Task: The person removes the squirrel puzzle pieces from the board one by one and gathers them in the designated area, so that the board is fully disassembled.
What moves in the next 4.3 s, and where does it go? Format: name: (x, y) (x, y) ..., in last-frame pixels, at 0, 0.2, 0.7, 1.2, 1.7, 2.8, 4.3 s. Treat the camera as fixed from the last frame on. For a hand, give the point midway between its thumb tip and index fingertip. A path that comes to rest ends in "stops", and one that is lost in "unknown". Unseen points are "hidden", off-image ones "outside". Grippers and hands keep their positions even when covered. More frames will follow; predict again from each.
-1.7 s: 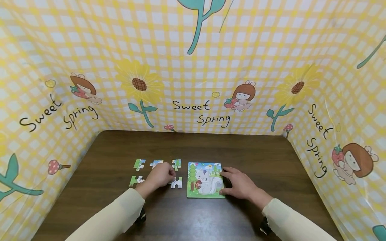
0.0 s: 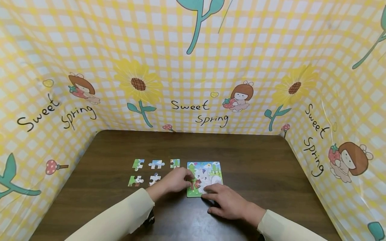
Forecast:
green and brown corner puzzle piece: (194, 187) (195, 187) (194, 185) (194, 186) (192, 185) (129, 200) (129, 200)
left hand: (186, 181) (188, 183) (187, 183) (189, 180) (185, 175) (130, 191) (148, 180)

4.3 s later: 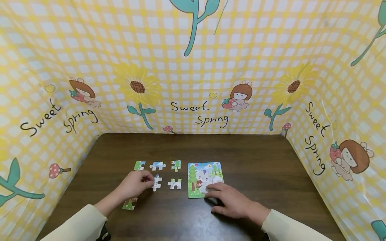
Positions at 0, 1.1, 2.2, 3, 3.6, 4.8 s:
white puzzle piece with squirrel body: (204, 189) (204, 189) (206, 188) (201, 190) (167, 196) (154, 202)
left hand: (149, 182) (197, 186) (199, 185) (193, 184) (160, 191) (147, 197)
right hand: (202, 201) (212, 198) stops

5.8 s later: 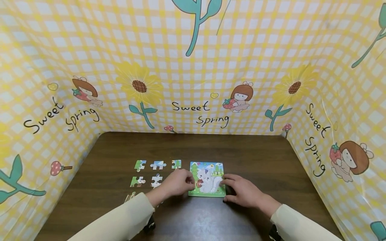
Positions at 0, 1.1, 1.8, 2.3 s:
left hand: (187, 185) (205, 189) (207, 185) (207, 183)

